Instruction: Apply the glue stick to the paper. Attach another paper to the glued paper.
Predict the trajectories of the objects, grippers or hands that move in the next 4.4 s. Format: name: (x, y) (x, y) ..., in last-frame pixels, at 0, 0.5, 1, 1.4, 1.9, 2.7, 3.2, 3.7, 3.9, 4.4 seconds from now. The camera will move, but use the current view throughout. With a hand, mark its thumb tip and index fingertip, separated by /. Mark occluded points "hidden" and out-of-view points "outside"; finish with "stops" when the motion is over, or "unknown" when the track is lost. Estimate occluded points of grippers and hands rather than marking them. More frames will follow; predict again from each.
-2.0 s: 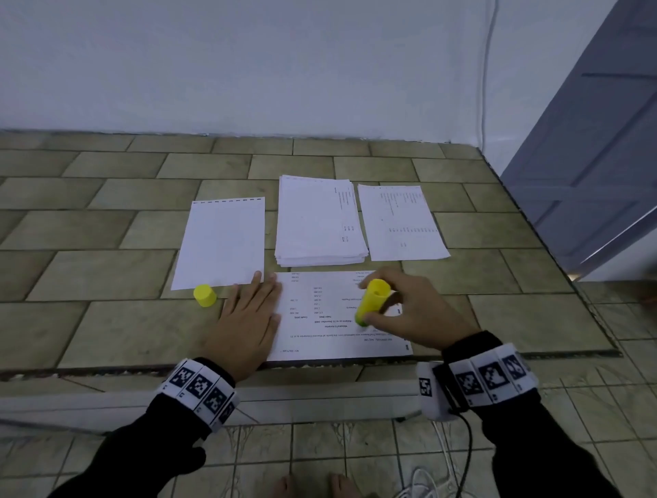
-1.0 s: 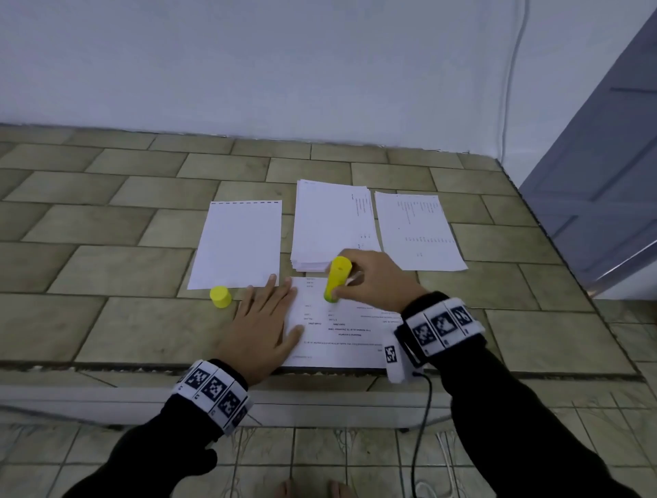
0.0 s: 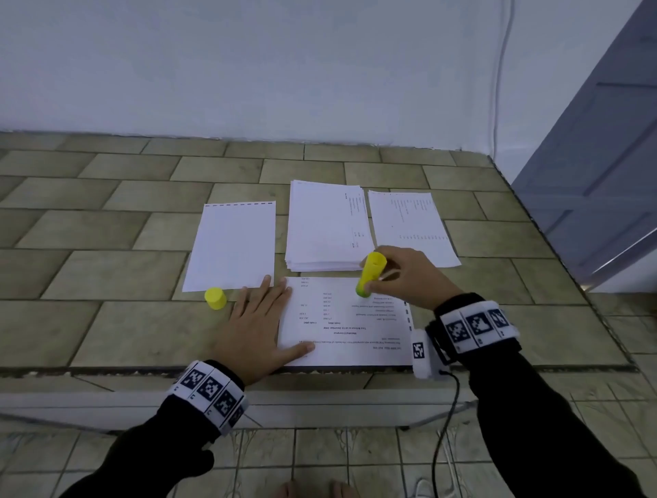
yellow glue stick: (371, 273) (408, 309) (406, 262) (439, 268) (472, 260) stops
printed sheet with number columns: (413, 227) (413, 227) (413, 227) (413, 227) (413, 227) (410, 223) (401, 222) (371, 192) (339, 236) (335, 283)
left hand: (312, 341)/(289, 287) (312, 341)/(290, 285) (313, 341)/(290, 286) (313, 344)/(290, 284) (313, 342)/(290, 285) (297, 321)/(289, 286) (298, 322)/(289, 284) (294, 317)/(286, 279) (273, 305)/(279, 273) (281, 301)/(289, 282)
right hand: (365, 287)/(368, 277) (397, 327)/(390, 306) (396, 277)/(397, 255) (434, 279)/(439, 266) (459, 276)/(479, 277) (393, 256)/(414, 249) (408, 237)/(414, 239) (392, 215)/(396, 199) (379, 259)/(377, 235) (399, 305)/(386, 285)

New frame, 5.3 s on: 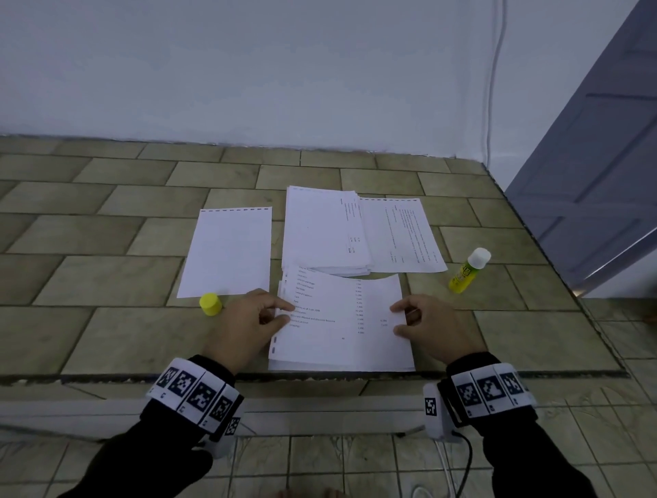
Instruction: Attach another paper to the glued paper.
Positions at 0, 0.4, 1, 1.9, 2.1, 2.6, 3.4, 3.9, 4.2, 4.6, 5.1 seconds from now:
left hand: (287, 318)/(295, 310) (285, 325)/(289, 316) (285, 330)/(288, 321) (284, 332)/(286, 323) (290, 324)/(288, 305) (298, 314)/(289, 286) (300, 315)/(286, 282) (299, 314)/(286, 280) (299, 313)/(286, 279) (297, 314)/(286, 281) (298, 314)/(286, 286)
right hand: (394, 326)/(392, 308) (394, 330)/(390, 310) (395, 331)/(392, 310) (396, 331)/(389, 313) (395, 329)/(388, 310) (301, 321)/(316, 283) (339, 318)/(355, 285) (376, 317)/(388, 282) (367, 314)/(381, 281) (330, 321)/(342, 283) (310, 322)/(322, 286)

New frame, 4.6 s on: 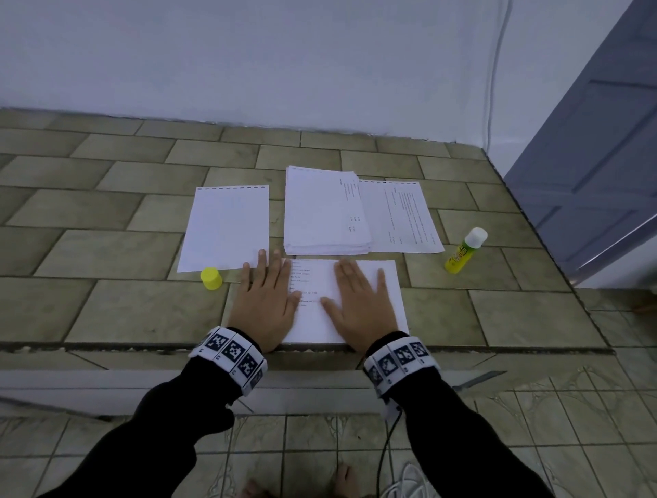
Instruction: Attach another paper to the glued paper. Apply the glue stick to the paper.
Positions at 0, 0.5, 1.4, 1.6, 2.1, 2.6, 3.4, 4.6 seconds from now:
printed sheet with number columns: (331, 301) (331, 301) (331, 301) (342, 299) (363, 246) (334, 199) (322, 206) (316, 191)
left hand: (297, 289)/(286, 259) (297, 290)/(285, 264) (319, 300)/(287, 258) (318, 299)/(288, 263) (315, 297)/(288, 261) (315, 296)/(289, 261) (314, 296)/(289, 257) (259, 253)/(239, 234)
right hand: (329, 296)/(341, 262) (310, 296)/(321, 264) (374, 280)/(378, 258) (381, 268)/(386, 261) (420, 217)/(419, 218) (374, 213)/(371, 201) (352, 229)/(362, 222) (444, 257)/(454, 254)

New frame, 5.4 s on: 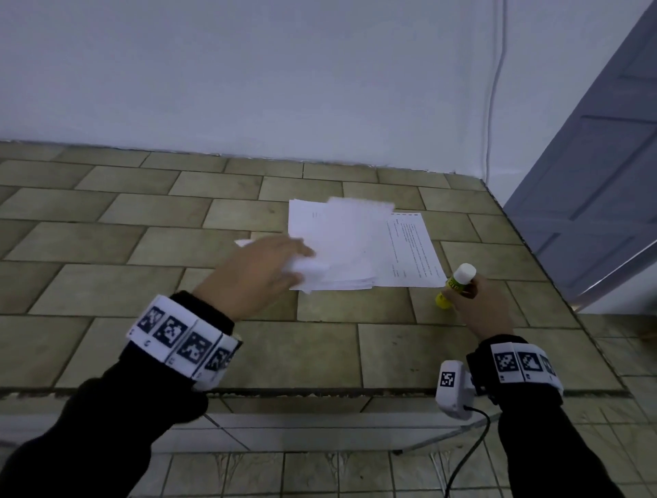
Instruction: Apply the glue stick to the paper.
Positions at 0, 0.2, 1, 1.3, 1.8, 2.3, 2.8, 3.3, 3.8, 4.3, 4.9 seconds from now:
yellow glue stick: (456, 285) (451, 285) (372, 285) (339, 278) (291, 277) (331, 278) (399, 280) (287, 312) (369, 311) (385, 311) (299, 347)
blank perforated sheet: (334, 244) (356, 315) (326, 342) stops
left hand: (301, 271)/(311, 249) (316, 333)/(335, 313) (302, 343)/(283, 318) (300, 343)/(285, 302) (300, 344)/(285, 298) (300, 342)/(284, 302) (305, 353)/(283, 301) (309, 356)/(291, 300) (308, 355)/(284, 301) (289, 333)/(284, 302) (290, 331)/(283, 305)
right hand: (444, 290)/(453, 287) (440, 290)/(449, 280) (370, 295)/(377, 271) (333, 289)/(339, 265) (291, 289)/(293, 273) (327, 292)/(335, 284) (391, 290)/(399, 285) (283, 325)/(290, 316) (362, 319)/(368, 319) (372, 324)/(382, 322) (289, 363)/(297, 348)

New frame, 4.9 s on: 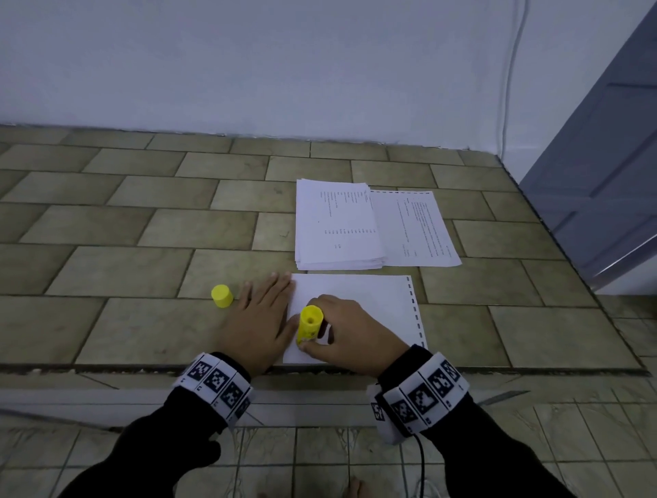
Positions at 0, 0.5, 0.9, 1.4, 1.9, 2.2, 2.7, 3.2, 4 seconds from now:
yellow glue stick: (309, 324) (414, 324) (405, 312) (301, 332) (310, 257) (334, 281) (362, 324) (356, 259) (415, 298)
left hand: (300, 310)/(293, 285) (295, 311)/(292, 281) (287, 309)/(290, 285) (291, 308)/(291, 288) (287, 309)/(291, 288) (312, 323)/(295, 279) (316, 332)/(292, 279) stops
right hand: (299, 341)/(307, 326) (402, 338)/(400, 326) (391, 327)/(390, 310) (297, 345)/(301, 329) (312, 274)/(313, 270) (329, 298)/(333, 284) (356, 342)/(353, 325) (353, 276)/(354, 271) (403, 313)/(398, 298)

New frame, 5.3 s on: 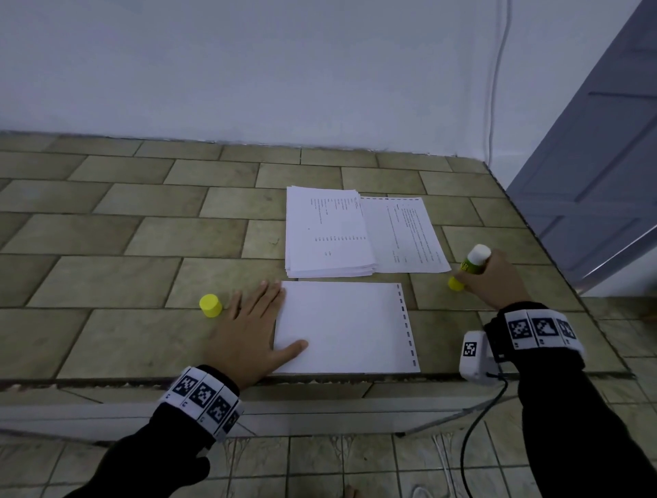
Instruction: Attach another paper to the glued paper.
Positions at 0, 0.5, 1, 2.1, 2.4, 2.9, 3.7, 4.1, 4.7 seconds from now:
printed sheet with paragraphs: (404, 234) (404, 234) (401, 227) (338, 298) (342, 300) (341, 322) stops
left hand: (306, 337)/(282, 290) (298, 333)/(280, 290) (294, 331)/(277, 287) (283, 300)/(292, 279) (281, 300)/(293, 285) (286, 317)/(296, 300) (282, 321)/(288, 302) stops
right hand: (455, 274)/(477, 262) (411, 290)/(422, 299) (388, 259)/(409, 244) (380, 313)/(376, 284) (414, 302)/(399, 290) (396, 337)/(394, 315) stops

